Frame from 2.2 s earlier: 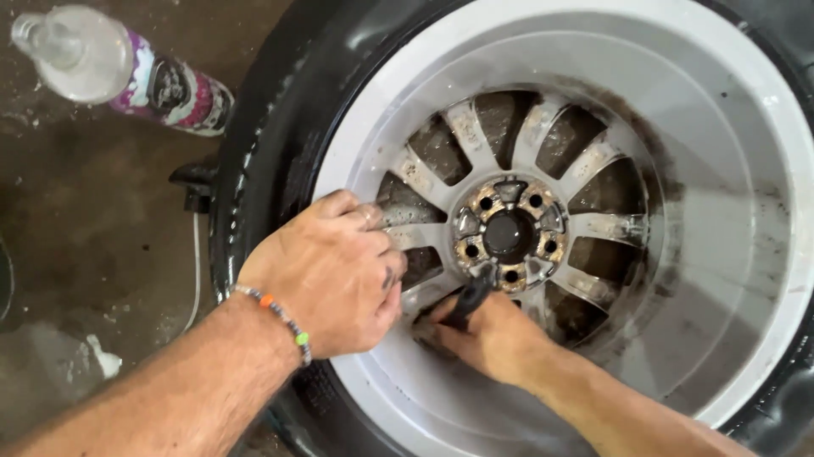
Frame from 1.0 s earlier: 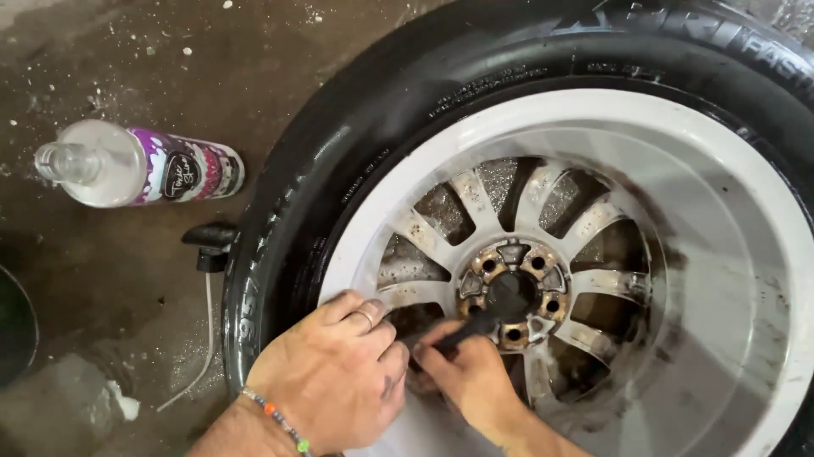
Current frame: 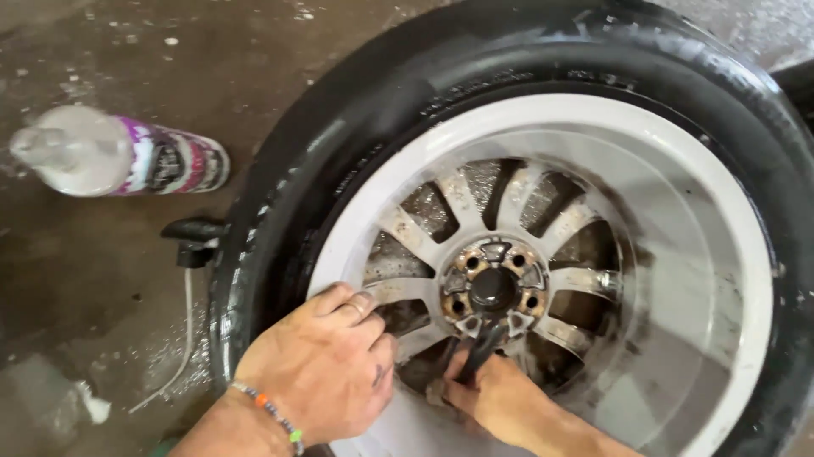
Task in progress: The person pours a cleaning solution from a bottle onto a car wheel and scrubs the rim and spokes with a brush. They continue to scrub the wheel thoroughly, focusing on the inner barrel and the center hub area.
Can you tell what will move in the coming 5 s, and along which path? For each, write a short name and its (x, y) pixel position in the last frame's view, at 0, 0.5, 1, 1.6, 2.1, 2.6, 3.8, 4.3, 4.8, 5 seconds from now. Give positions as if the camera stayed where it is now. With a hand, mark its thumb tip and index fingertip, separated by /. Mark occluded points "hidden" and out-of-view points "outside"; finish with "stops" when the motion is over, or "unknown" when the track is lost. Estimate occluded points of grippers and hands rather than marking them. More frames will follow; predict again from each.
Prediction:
black-handled detailing brush: (472, 362) (446, 347) (452, 347) (437, 351) (452, 363) (468, 375) (453, 377) (463, 379) (466, 377) (471, 385)
right hand: (438, 386)/(451, 394) (426, 378)/(432, 375) (420, 351)/(415, 357) (405, 374)/(423, 376) (411, 367)/(417, 358) (439, 377)/(415, 367) (439, 364)/(417, 370) (438, 368)/(411, 370) (445, 360)/(436, 376) (450, 372)/(434, 381)

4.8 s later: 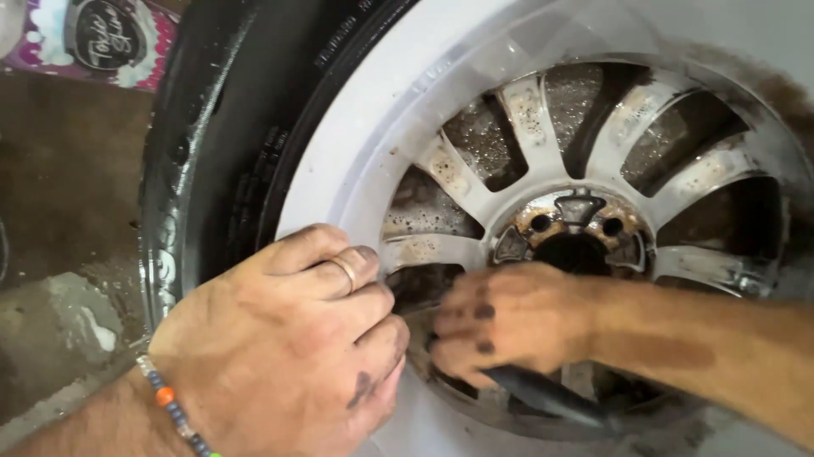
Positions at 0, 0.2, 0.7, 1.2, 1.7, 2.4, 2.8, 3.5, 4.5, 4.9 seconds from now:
black-handled detailing brush: (506, 376) (511, 387) (505, 382) (506, 385) (491, 371) (476, 327) (479, 304) (483, 288) (471, 283) (447, 292)
left hand: (416, 353)/(380, 337) (416, 353)/(376, 342) (418, 350)/(379, 338) (415, 355)/(377, 342) (412, 352)/(376, 340) (416, 358)/(375, 344) (412, 352)/(380, 331) (397, 340)/(367, 343) (388, 359)/(363, 354) (386, 349)/(365, 344)
right hand: (480, 347)/(463, 369) (484, 364)/(460, 373) (467, 358)/(467, 375) (475, 366)/(469, 379) (442, 366)/(456, 376) (429, 271)/(428, 269) (477, 255)/(472, 265) (430, 257)/(428, 271) (424, 283)/(424, 278) (405, 269)/(410, 276)

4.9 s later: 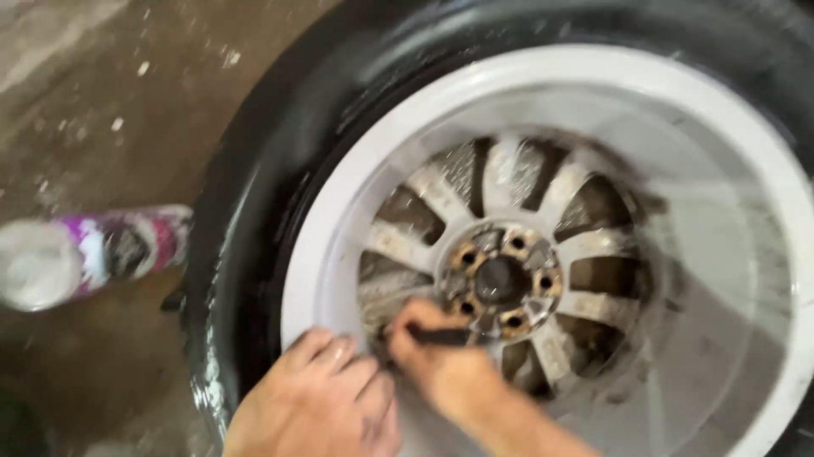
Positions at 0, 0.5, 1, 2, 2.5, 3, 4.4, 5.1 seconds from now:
black-handled detailing brush: (426, 335) (430, 324) (432, 330) (424, 316) (423, 318) (414, 318) (440, 352) (436, 359)
left hand: (384, 395)/(371, 398) (382, 398)/(370, 398) (391, 399)/(369, 408) (389, 406)/(371, 397) (388, 406)/(373, 395) (385, 402)/(371, 395) (381, 370)/(371, 391) (382, 374)/(372, 391)
right hand: (388, 330)/(394, 334) (390, 323)/(394, 332) (394, 326)/(398, 335) (394, 321)/(396, 321) (391, 319)/(394, 322) (388, 313)/(390, 310) (422, 322)/(400, 340) (402, 340)/(408, 347)

